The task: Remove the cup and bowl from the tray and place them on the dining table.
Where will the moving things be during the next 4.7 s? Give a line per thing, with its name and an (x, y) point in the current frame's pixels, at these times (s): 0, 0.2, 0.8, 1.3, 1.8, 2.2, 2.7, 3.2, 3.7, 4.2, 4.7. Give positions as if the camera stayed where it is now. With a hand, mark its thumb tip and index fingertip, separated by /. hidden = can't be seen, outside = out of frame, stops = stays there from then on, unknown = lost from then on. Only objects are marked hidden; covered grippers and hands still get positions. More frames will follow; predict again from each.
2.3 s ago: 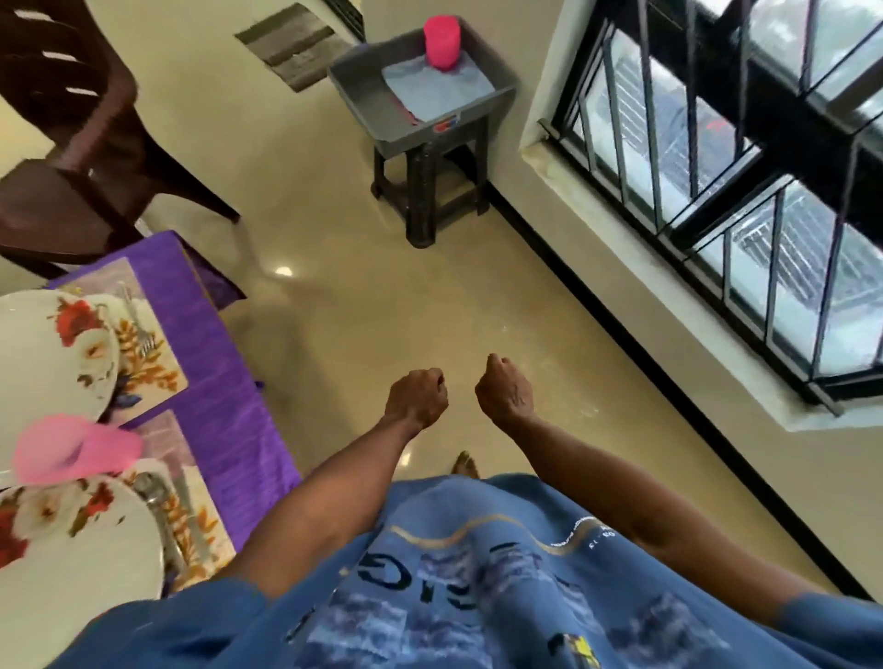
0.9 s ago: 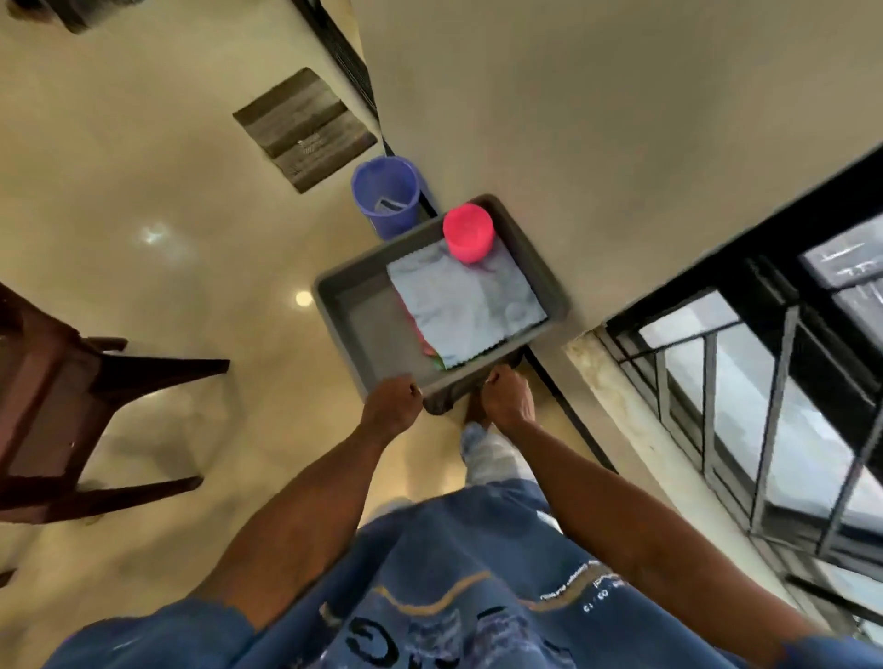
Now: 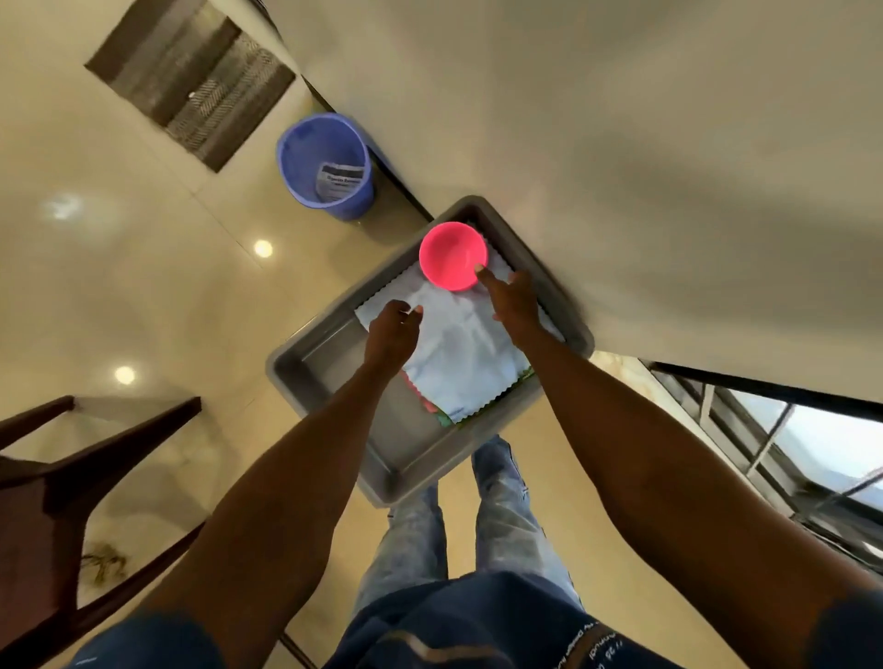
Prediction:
pink plastic bowl: (453, 255) (453, 256) (448, 288) (381, 418) (268, 607) outside outside outside outside outside outside
left hand: (417, 306)/(408, 311) (409, 301)/(409, 316) (408, 296)/(412, 311) (344, 434)/(351, 412) outside/(233, 624) outside outside outside outside outside outside
right hand: (475, 266)/(500, 274) (460, 256)/(484, 255) (462, 303)/(470, 291) (382, 417)/(399, 400) (219, 651)/(250, 615) outside outside outside outside outside outside

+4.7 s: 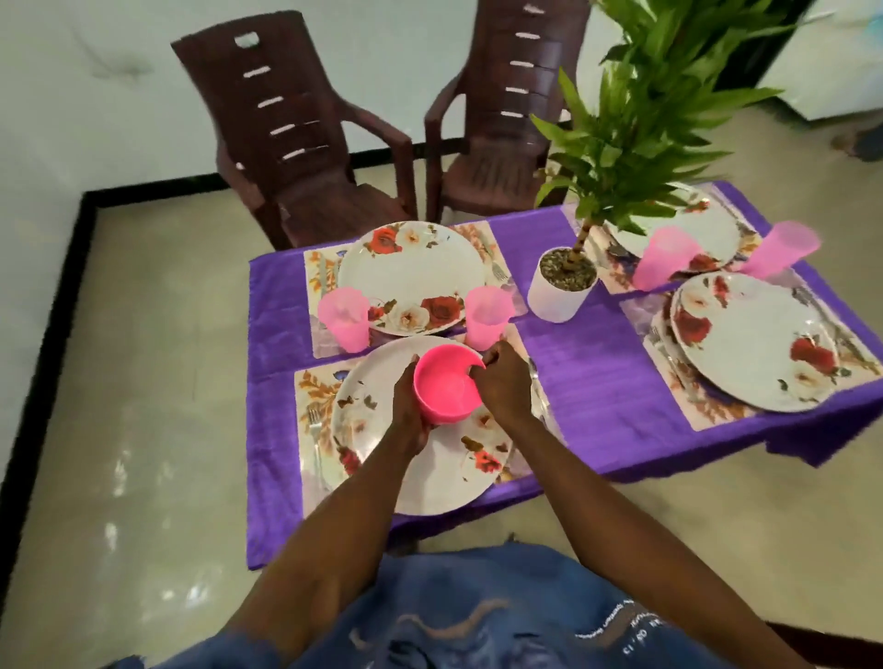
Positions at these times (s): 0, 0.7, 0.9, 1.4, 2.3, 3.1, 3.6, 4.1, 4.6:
pink plastic bowl: (448, 381) (456, 376) (454, 342) (442, 370) (473, 374) stops
pink plastic bowl: hidden (430, 416) (407, 393) (370, 402) (398, 401) (414, 407) (457, 423) (622, 394) (730, 325)
left hand: (421, 361)/(437, 363) (412, 383)/(421, 383) (376, 390)/(382, 387) (338, 400)/(345, 397) (361, 395)/(373, 392) (381, 400)/(390, 394) (429, 420)/(441, 412) (609, 377)/(614, 381) (730, 297)/(716, 314)
right hand: (474, 371)/(485, 369) (481, 352)/(493, 373) (482, 332)/(486, 352) (464, 379)/(464, 384) (498, 382)/(506, 377) (502, 362)/(517, 358) (539, 391)/(535, 381) (689, 353)/(694, 386) (769, 316)/(792, 322)

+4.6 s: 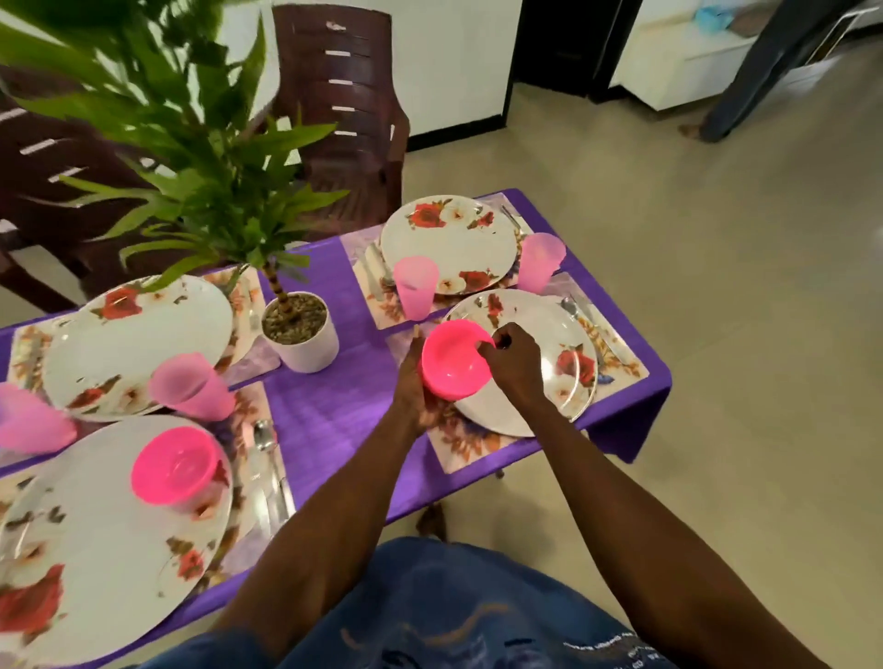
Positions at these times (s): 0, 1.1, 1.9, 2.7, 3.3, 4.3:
pink plastic bowl: (458, 357) (542, 312) (534, 311) (541, 312) stops
pink plastic bowl: hidden (485, 355) (476, 360) (496, 356) (641, 335) (682, 215)
left hand: (431, 333)/(451, 345) (454, 350)/(465, 351) (465, 346)/(451, 353) (486, 343)/(472, 345) (636, 316)/(625, 321) (665, 196)/(664, 212)
right hand: (480, 346)/(497, 351) (571, 314)/(569, 313) (562, 318)/(566, 304) (578, 315)/(583, 317) (660, 301)/(662, 321) (699, 206)/(705, 205)

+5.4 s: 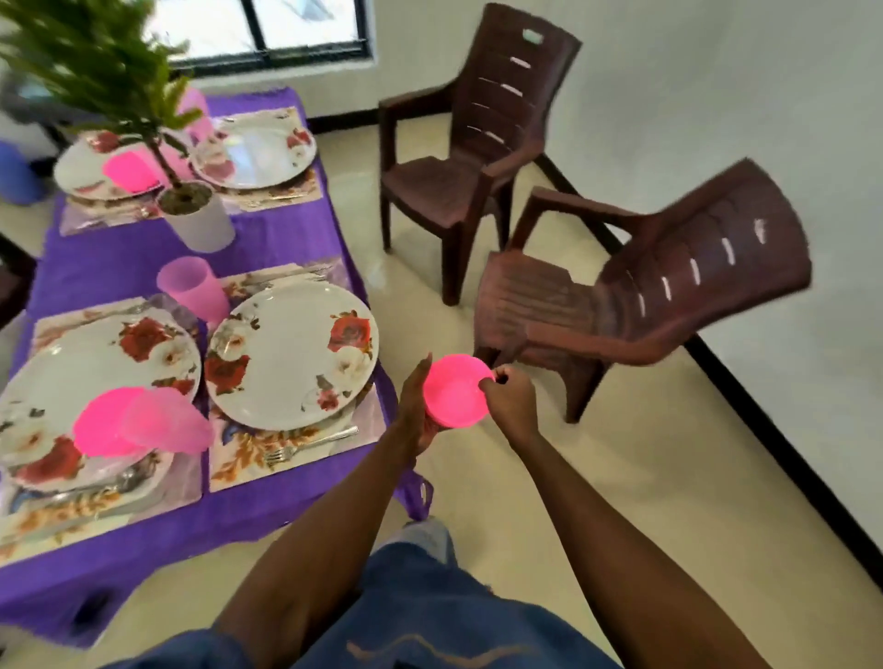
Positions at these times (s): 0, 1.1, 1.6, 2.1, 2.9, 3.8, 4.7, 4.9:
pink plastic bowl: (458, 390) (247, 297) (268, 308) (266, 307) (262, 297) stops
pink plastic bowl: hidden (261, 358) (261, 383) (269, 375) (268, 367) (286, 196) (253, 126) (244, 128)
left hand: (432, 353)/(447, 369) (225, 356)/(232, 343) (233, 377)/(240, 388) (240, 367)/(250, 380) (241, 363)/(245, 370) (261, 178)/(267, 179) (242, 135)/(252, 140) (241, 138)/(249, 138)
right hand: (484, 385)/(493, 390) (256, 273)/(256, 275) (279, 284)/(279, 287) (279, 281)/(280, 283) (268, 267)/(273, 267) (289, 157)/(293, 166) (267, 103)/(266, 108) (257, 105)/(256, 110)

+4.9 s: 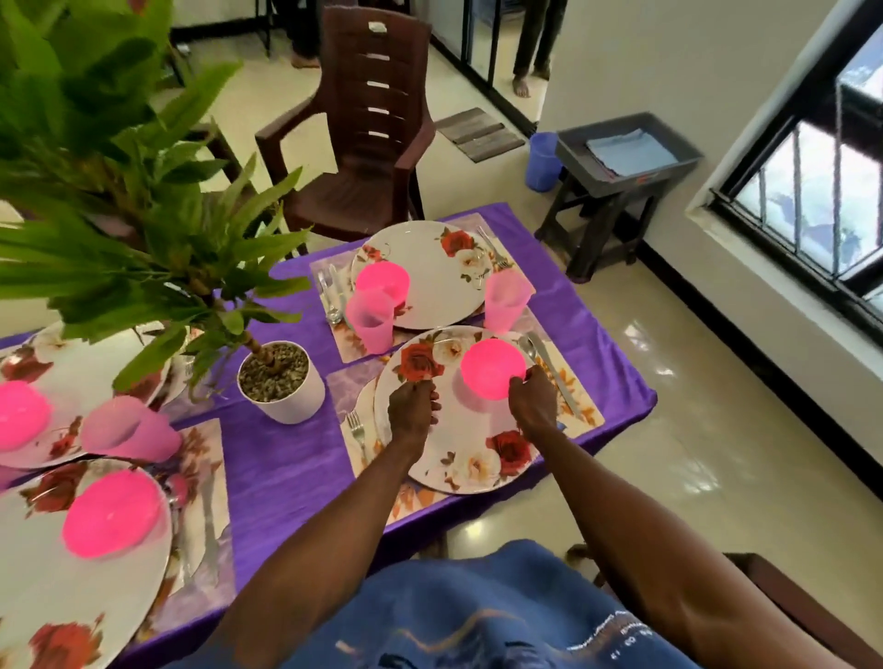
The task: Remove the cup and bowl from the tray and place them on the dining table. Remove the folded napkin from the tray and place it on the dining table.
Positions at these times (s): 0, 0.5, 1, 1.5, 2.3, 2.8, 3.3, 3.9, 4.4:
left hand: (427, 385)/(437, 394) (452, 382)/(462, 388) (456, 389)/(465, 398) (454, 387)/(463, 398) (584, 339)/(580, 361) (685, 288)/(677, 301) (719, 286)/(707, 296) (627, 185)/(618, 188) (603, 139)/(596, 143)
right hand: (516, 380)/(522, 377) (527, 368)/(530, 359) (529, 365)/(531, 352) (527, 355)/(534, 344) (628, 331)/(621, 339) (723, 287)/(718, 297) (762, 283)/(755, 287) (672, 184)/(668, 186) (639, 137)/(639, 139)

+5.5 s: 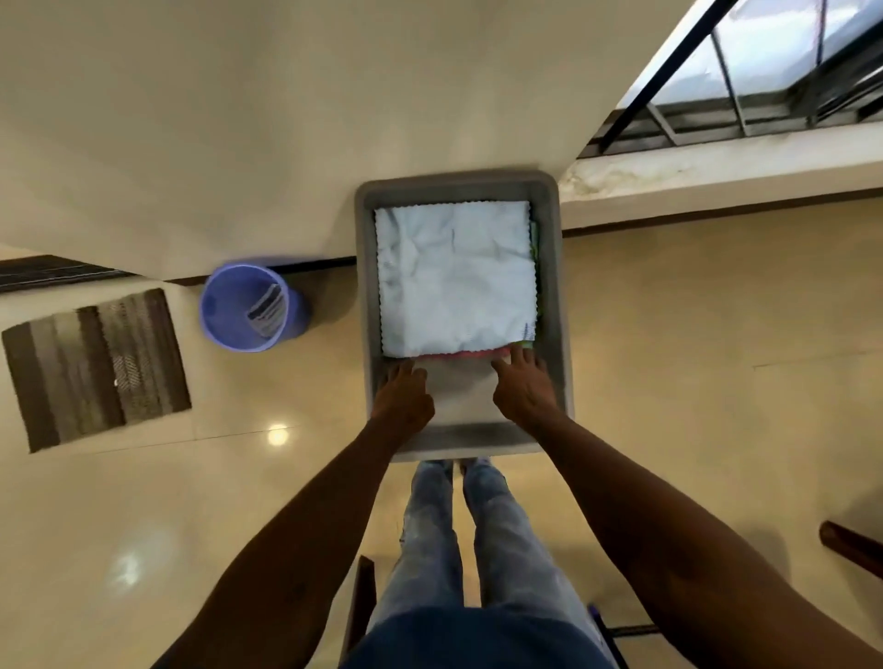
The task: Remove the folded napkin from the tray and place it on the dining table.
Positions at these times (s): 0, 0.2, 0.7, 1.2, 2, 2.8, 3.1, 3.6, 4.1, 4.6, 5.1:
light blue cloth napkin: (455, 277) (455, 277) (455, 276) (460, 279) (470, 297) (486, 188) (476, 292) (479, 284) (477, 285) (446, 255) (467, 281)
left hand: (424, 396)/(421, 373) (420, 383)/(417, 358) (446, 353)/(444, 362) (419, 324)/(410, 327) (394, 319)/(385, 284) (323, 152)/(334, 184) (373, 241)/(367, 293) (302, 241)/(318, 264) (287, 229)/(289, 212) (287, 190)/(291, 202) (339, 272)/(346, 268)
right hand: (507, 385)/(496, 359) (505, 380)/(493, 356) (513, 374)/(499, 349) (523, 350)/(518, 342) (578, 330)/(567, 310) (712, 157)/(745, 170) (604, 254)/(602, 256) (686, 248)/(662, 259) (692, 250)/(660, 261) (570, 309)/(602, 228) (623, 285)/(615, 246)

